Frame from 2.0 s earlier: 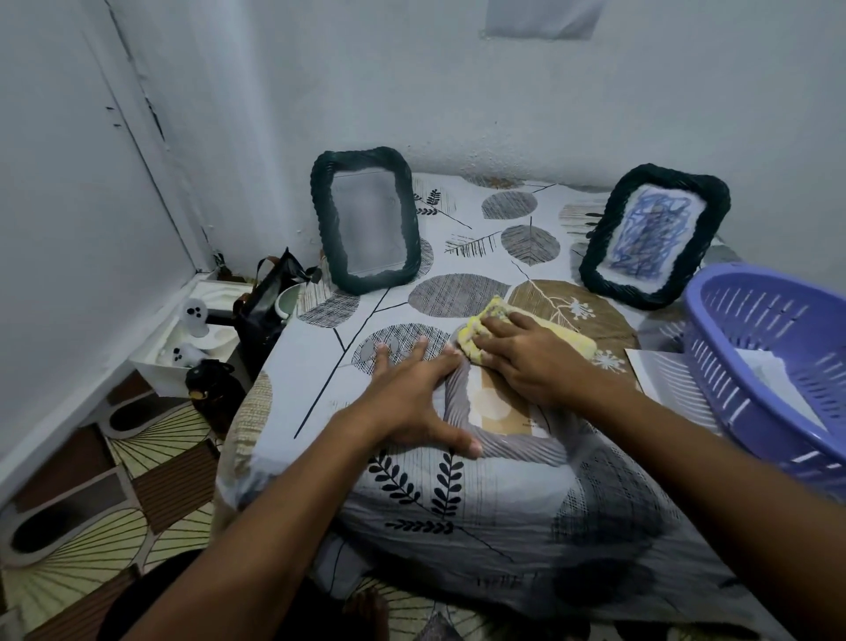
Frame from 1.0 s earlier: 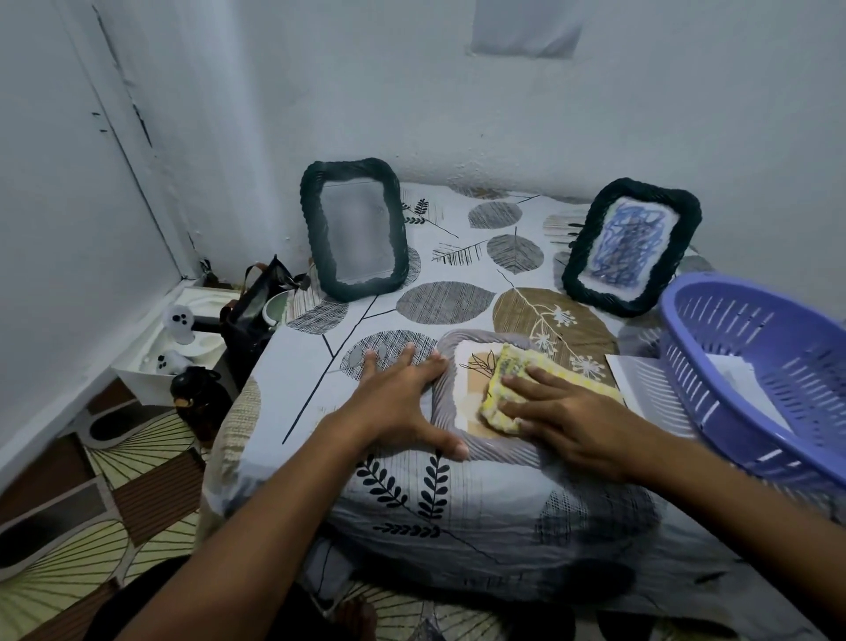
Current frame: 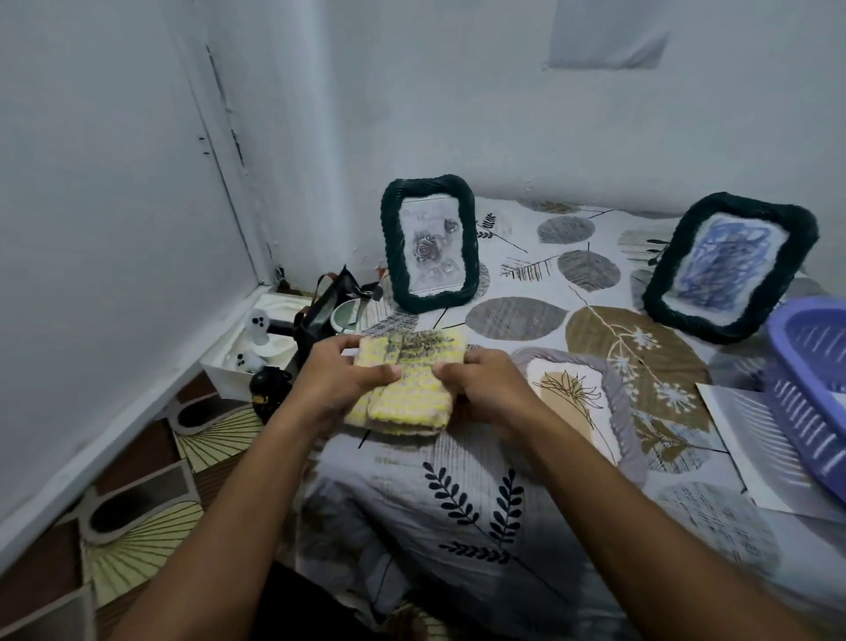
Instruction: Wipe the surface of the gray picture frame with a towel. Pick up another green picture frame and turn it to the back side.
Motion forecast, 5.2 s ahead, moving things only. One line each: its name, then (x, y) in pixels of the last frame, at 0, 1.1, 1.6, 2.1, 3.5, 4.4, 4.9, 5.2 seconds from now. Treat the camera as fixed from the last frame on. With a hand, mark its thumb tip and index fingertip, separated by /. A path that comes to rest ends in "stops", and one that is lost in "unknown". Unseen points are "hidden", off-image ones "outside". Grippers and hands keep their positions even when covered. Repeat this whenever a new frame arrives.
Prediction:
yellow towel: (407, 381) (365, 379) stops
gray picture frame: (576, 412) (588, 419) (589, 375) (593, 365) (588, 270) (573, 249) stops
left hand: (400, 376)/(375, 347) (556, 397)/(524, 383) (516, 365)/(503, 330) (517, 349)/(510, 327) (530, 235)/(551, 252) (534, 219)/(540, 232) (540, 220)/(547, 233) (538, 218)/(550, 232)
right hand: (433, 367)/(434, 375) (622, 422)/(626, 425) (640, 388)/(664, 354) (637, 371)/(644, 338) (645, 237)/(609, 258) (619, 227)/(597, 235) (622, 228)/(601, 237) (619, 233)/(603, 242)

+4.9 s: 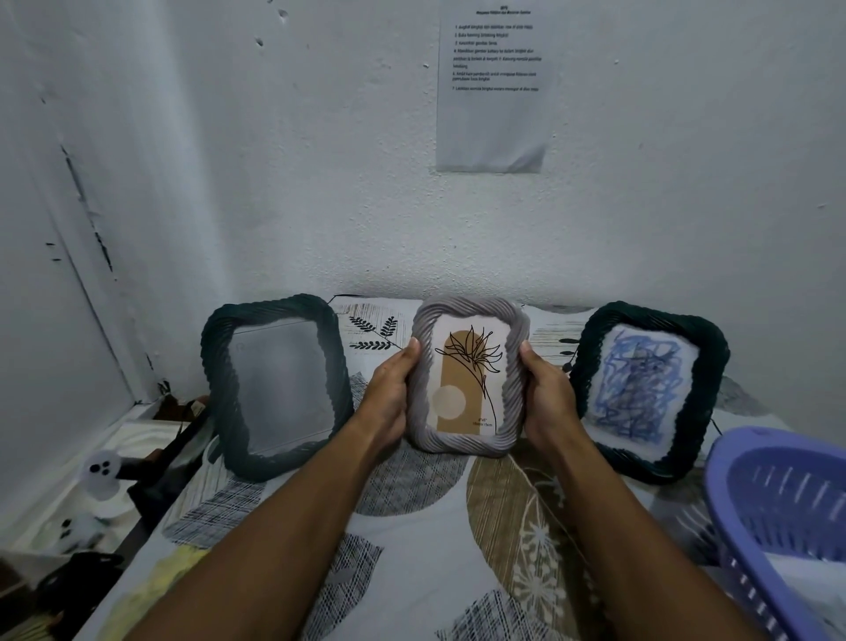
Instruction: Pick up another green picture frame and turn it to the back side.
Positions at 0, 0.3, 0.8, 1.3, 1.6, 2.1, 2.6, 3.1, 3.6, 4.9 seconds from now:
green picture frame with blue scribbles: (648, 391) (648, 391) (648, 391) (641, 392) (648, 377) (634, 313) (475, 636) (436, 632) (449, 619) outside
left hand: (423, 341)/(439, 350) (420, 339)/(440, 351) (453, 340)/(433, 324) (619, 328)/(569, 325) (644, 315)/(609, 341) (550, 238)/(581, 238) (362, 584)/(378, 513) (330, 599)/(337, 538) (495, 621)/(474, 552) (387, 601)/(411, 617)
right hand: (519, 346)/(497, 357) (516, 353)/(500, 364) (574, 353)/(592, 340) (723, 321)/(721, 333) (718, 306)/(711, 332) (765, 213)/(742, 229) (644, 580)/(598, 516) outside outside outside/(552, 616)

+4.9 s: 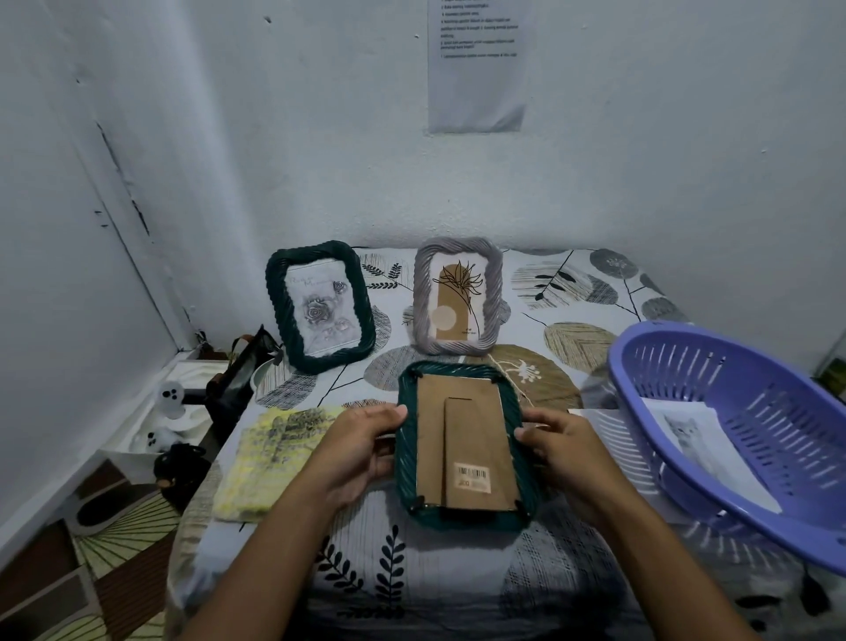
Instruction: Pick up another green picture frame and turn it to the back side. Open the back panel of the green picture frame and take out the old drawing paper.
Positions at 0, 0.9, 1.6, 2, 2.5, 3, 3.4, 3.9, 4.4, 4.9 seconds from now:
green picture frame with blue scribbles: (464, 445) (456, 473) stops
brown cardboard back panel: (464, 441) (456, 468) stops
left hand: (408, 412)/(422, 420) (419, 436)/(401, 419) (413, 410)/(402, 396) (425, 400)/(410, 403) (419, 405)/(411, 407) (411, 403)/(405, 400) (419, 454)/(395, 437) (420, 521)/(398, 469) (419, 511)/(398, 474) (409, 505)/(392, 473)
right hand: (516, 433)/(503, 417) (484, 454)/(509, 440) (482, 413)/(509, 406) (480, 403)/(489, 411) (485, 404)/(489, 403) (488, 406)/(492, 397) (489, 474)/(505, 442) (492, 521)/(506, 480) (489, 517)/(506, 484) (498, 513)/(513, 477)

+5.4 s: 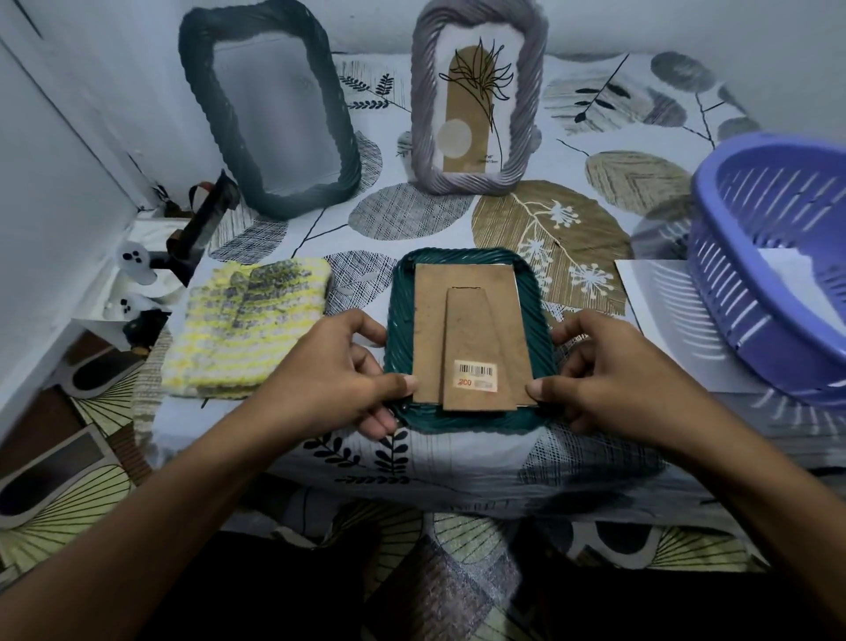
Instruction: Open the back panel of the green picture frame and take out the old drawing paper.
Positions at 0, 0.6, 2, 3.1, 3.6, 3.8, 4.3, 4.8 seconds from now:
green picture frame with blue scribbles: (468, 338) (469, 337) (442, 343) (423, 342) (420, 342) (418, 341) (420, 350) (420, 350)
brown cardboard back panel: (468, 336) (469, 335) (443, 340) (421, 336) (417, 334) (415, 334) (405, 310) (467, 267)
left hand: (418, 374)/(392, 339) (409, 376)/(386, 339) (367, 316)/(356, 322) (415, 439)/(426, 335) (420, 399)/(420, 323) (419, 392)/(414, 311) (359, 259)/(339, 208) (417, 266)/(419, 222)
right hand: (522, 384)/(544, 339) (532, 383)/(546, 343) (517, 330)/(510, 317) (460, 336)/(456, 330) (436, 346)/(423, 349) (424, 349)/(410, 350) (445, 314)/(411, 312) (499, 305)/(518, 279)

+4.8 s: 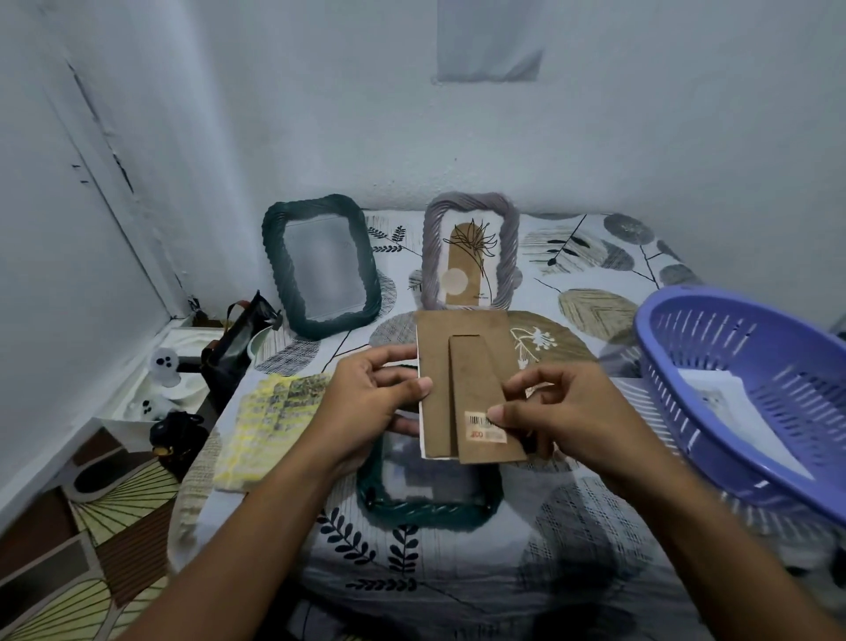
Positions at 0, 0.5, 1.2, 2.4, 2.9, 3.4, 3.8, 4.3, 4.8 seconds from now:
brown cardboard back panel: (467, 386) (453, 399) (434, 420) (476, 405) (542, 432) (558, 435) (550, 434) (546, 439) (545, 450)
left hand: (429, 384)/(431, 351) (414, 396)/(418, 370) (398, 417)/(394, 390) (441, 409)/(432, 374) (529, 495)/(523, 400) (551, 483)/(551, 405) (548, 479)/(544, 420) (549, 485)/(536, 433) (458, 471)/(437, 408)
right hand: (492, 416)/(505, 396) (479, 415)/(491, 415) (457, 429)/(468, 427) (515, 422)/(517, 400) (584, 441)/(574, 402) (606, 443)/(592, 407) (597, 440)/(580, 431) (553, 462)/(545, 439) (518, 418)/(499, 405)

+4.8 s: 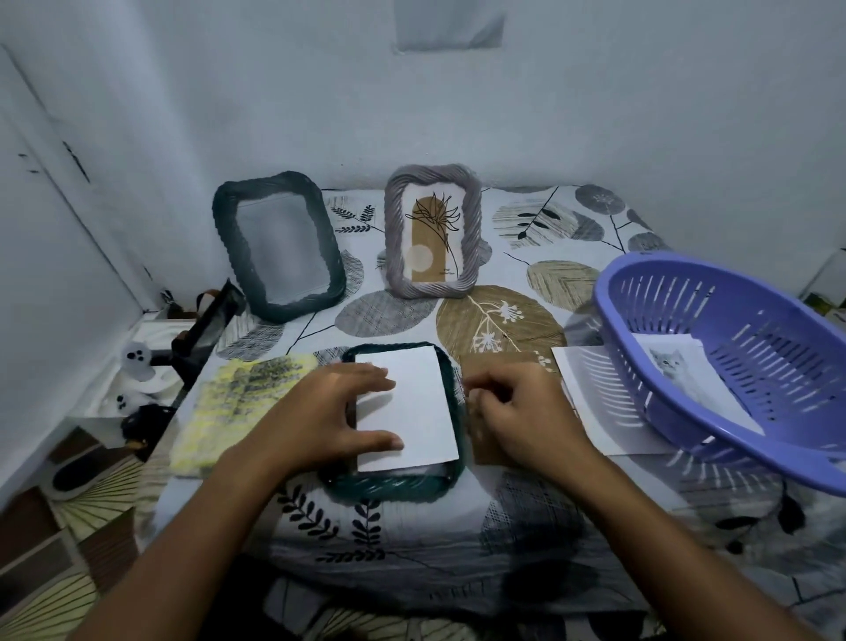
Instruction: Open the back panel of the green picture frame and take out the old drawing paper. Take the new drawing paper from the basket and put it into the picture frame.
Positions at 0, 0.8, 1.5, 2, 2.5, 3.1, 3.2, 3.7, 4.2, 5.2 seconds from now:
white drawing paper with blank back: (404, 408) (396, 409) (394, 386) (463, 360) (601, 384) (641, 387) (641, 388) (674, 418) stops
purple plastic basket: (724, 366) (724, 366) (724, 366) (724, 366) (753, 367) (767, 364) (763, 364) (748, 369) stops
paper with cat drawing: (690, 379) (690, 379) (690, 379) (690, 379) (690, 379) (690, 379) (690, 379) (690, 379) (685, 383) (698, 362)
left hand: (412, 444)/(398, 385) (389, 464)/(391, 405) (384, 387)/(369, 360) (428, 361)/(428, 344) (555, 381)/(551, 367) (603, 381)/(604, 374) (612, 380)/(605, 375) (619, 318)/(593, 318) (650, 336)/(610, 325) (643, 328)/(602, 321)
right hand: (476, 389)/(457, 377) (449, 391)/(439, 361) (429, 385)/(433, 379) (513, 329)/(513, 313) (605, 366)/(608, 344) (619, 354)/(622, 327) (614, 356)/(618, 328) (668, 318)/(674, 320) (695, 410)/(737, 392) (731, 350)/(748, 355)

